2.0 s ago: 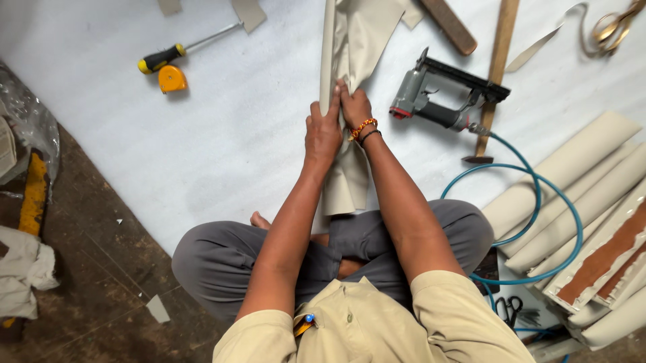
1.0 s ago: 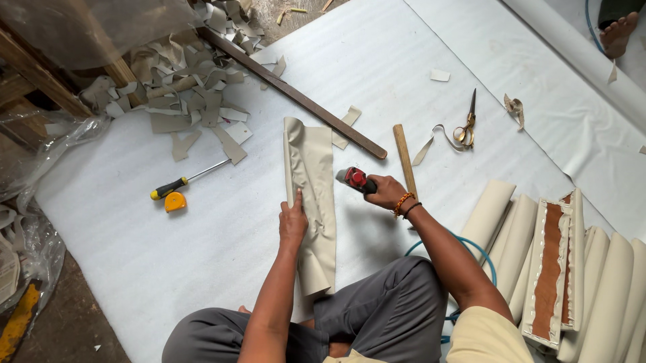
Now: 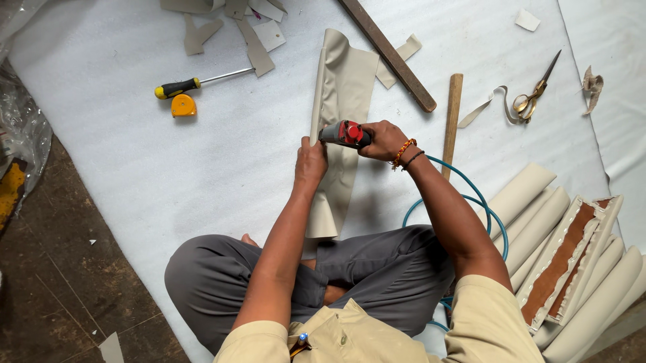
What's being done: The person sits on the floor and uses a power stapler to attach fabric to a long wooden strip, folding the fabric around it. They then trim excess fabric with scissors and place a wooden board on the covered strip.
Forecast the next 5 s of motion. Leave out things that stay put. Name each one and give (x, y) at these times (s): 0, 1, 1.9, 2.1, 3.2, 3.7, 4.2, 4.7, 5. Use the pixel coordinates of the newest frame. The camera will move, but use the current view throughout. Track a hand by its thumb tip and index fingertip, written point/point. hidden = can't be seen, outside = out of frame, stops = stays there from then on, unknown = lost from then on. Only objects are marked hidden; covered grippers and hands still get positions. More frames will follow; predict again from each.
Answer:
wooden strip covered in beige fabric: (332, 136) (310, 133) (308, 124) (314, 126) (319, 138) (313, 140) (317, 150) (322, 145) (323, 150)
grey and red pneumatic stapler with blue hose: (347, 135) (410, 139) (408, 146) stops
left hand: (323, 148)/(325, 137) (299, 130)/(309, 105) (323, 117)/(306, 98) (329, 121)/(309, 101) (310, 215)/(292, 168) (305, 211)/(279, 167) (307, 219)/(294, 173) (314, 207)/(289, 157) (309, 214)/(302, 161)
right hand: (362, 149)/(357, 136) (359, 138)/(361, 127) (307, 134)/(308, 127) (305, 130)/(308, 133) (318, 147)/(319, 161) (310, 153)/(307, 164) (317, 159)/(316, 173) stops

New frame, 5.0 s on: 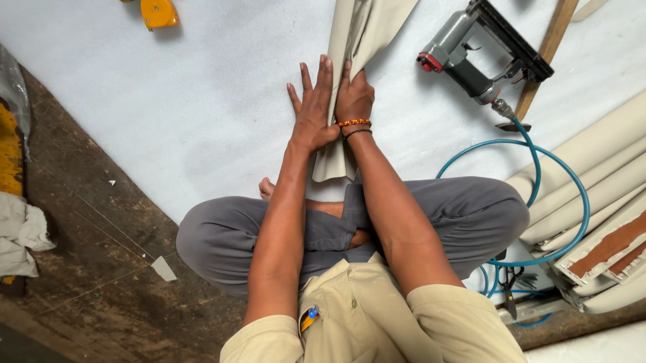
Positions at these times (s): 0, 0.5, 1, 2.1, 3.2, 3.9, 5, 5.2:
wooden strip covered in beige fabric: (353, 45) (344, 46) (349, 53) (345, 35) (367, 21) (372, 3) (359, 5) outside
grey and red pneumatic stapler with blue hose: (476, 52) (476, 52) (476, 52) (476, 52) (373, 50) (387, 43) (464, 27) (458, 26)
left hand: (335, 129)/(326, 62) (335, 116)/(309, 38) (337, 107)/(340, 51) (329, 72)/(330, 40) (348, 63)/(346, 35) (351, 55)/(353, 22) (332, 37)/outside (345, 18)/outside
right hand: (347, 60)/(345, 74) (340, 54)/(342, 75) (342, 60)/(343, 77) (334, 53)/(353, 61) (398, 67)/(397, 52) (412, 62)/(416, 47) (452, 34)/(453, 24) (428, 35)/(433, 20)

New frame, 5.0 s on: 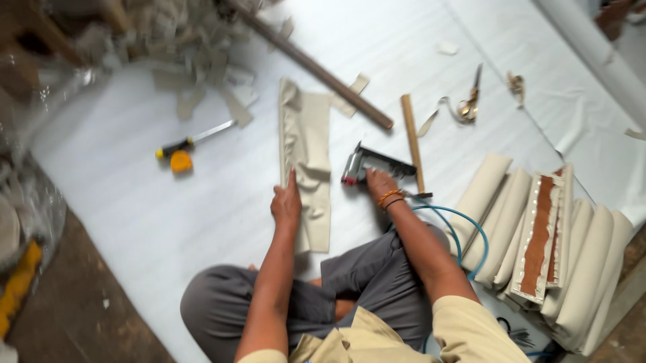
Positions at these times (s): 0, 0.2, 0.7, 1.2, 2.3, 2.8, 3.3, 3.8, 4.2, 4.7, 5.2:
wooden strip covered in beige fabric: (305, 169) (298, 163) (301, 210) (313, 171) (289, 241) (302, 260) (296, 266) (299, 265) (299, 265) (297, 266) (296, 261)
left hand: (290, 190)/(292, 165) (297, 177)/(288, 160) (290, 199)/(302, 187) (273, 193)/(264, 178) (270, 184)/(272, 199) (284, 208)/(290, 232) (279, 216)/(284, 242) stops
right hand: (370, 175)/(369, 170) (355, 178)/(355, 169) (308, 242)/(318, 195) (320, 200)/(325, 145) (284, 224)/(287, 197) (297, 248)/(299, 207) (297, 256)/(299, 210) (299, 255)/(301, 209) (298, 252)/(305, 207) (293, 260)/(302, 213) (292, 265)/(305, 223)

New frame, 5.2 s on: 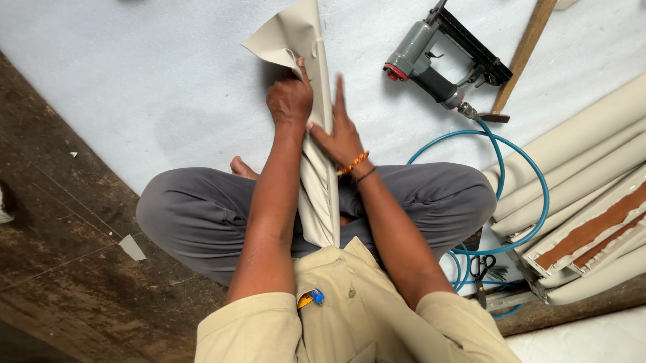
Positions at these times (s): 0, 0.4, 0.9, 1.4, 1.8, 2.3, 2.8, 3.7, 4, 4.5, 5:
wooden strip covered in beige fabric: (316, 123) (318, 122) (331, 119) (354, 112) (366, 111) (370, 113) (372, 110) (370, 112) (363, 108) (331, 82) (293, 64)
grey and red pneumatic stapler with blue hose: (441, 55) (441, 55) (442, 47) (409, 36) (324, 60) (327, 61) (346, 61) (336, 90) (365, 63) (442, 29) (439, 20)
left hand: (302, 60)/(303, 90) (302, 61)/(303, 90) (318, 57)/(315, 86) (334, 60)/(329, 70) (341, 60)/(339, 61) (346, 57)/(345, 57) (348, 53)/(343, 56) (350, 63)/(346, 65) (349, 51)/(342, 64) (331, 43)/(301, 46) (254, 46)/(230, 37)
right hand: (309, 129)/(336, 80) (313, 137)/(332, 88) (423, 91)/(450, 62) (453, 62)/(456, 24) (401, 64)/(405, 47) (404, 63)/(404, 48) (417, 71)/(419, 52) (402, 95)/(405, 81) (420, 77)/(425, 52) (429, 60)/(442, 33) (306, 118)/(332, 80)

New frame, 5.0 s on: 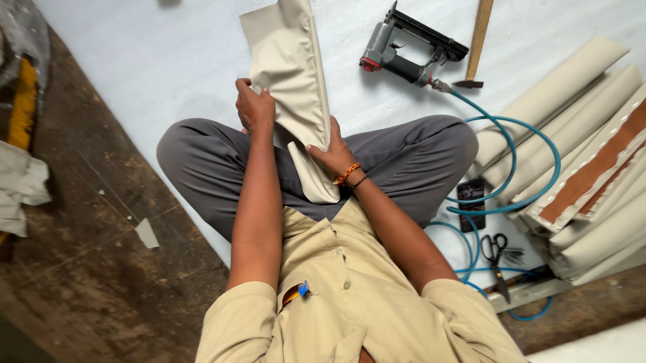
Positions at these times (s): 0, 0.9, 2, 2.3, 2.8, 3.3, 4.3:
wooden strip covered in beige fabric: (299, 99) (282, 91) (307, 97) (308, 75) (304, 65) (283, 88) (292, 27)
left hand: (265, 87)/(246, 81) (275, 105)/(285, 108) (272, 88)/(310, 83) (267, 76)/(293, 88) (273, 73)/(297, 61) (277, 88)/(304, 74) (254, 75)/(286, 58)
right hand: (311, 144)/(333, 111) (298, 158)/(289, 141) (325, 104)/(335, 84) (330, 104)/(329, 94) (350, 140)/(351, 85) (263, 188)/(243, 166) (323, 84)/(324, 67)

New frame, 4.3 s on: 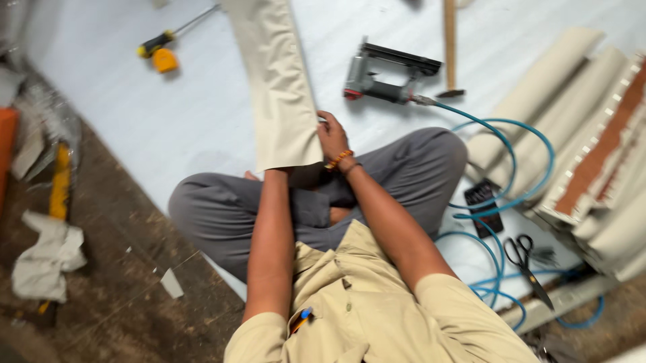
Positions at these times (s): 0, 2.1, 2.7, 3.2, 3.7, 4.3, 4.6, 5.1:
wooden strip covered in beige fabric: (280, 76) (292, 142) (267, 91) (279, 70) (284, 68) (285, 68) (285, 68) (280, 65)
brass-handled scissors: hidden hidden (426, 149) (342, 194) (340, 172) (341, 173) (341, 176) (335, 173)
left hand: (252, 123)/(279, 103) (314, 190)/(303, 186) (298, 138)/(278, 136) (304, 114)/(291, 111) (311, 119)/(298, 114) (316, 121)/(303, 118) (316, 122)/(302, 120) (311, 123)/(297, 119)

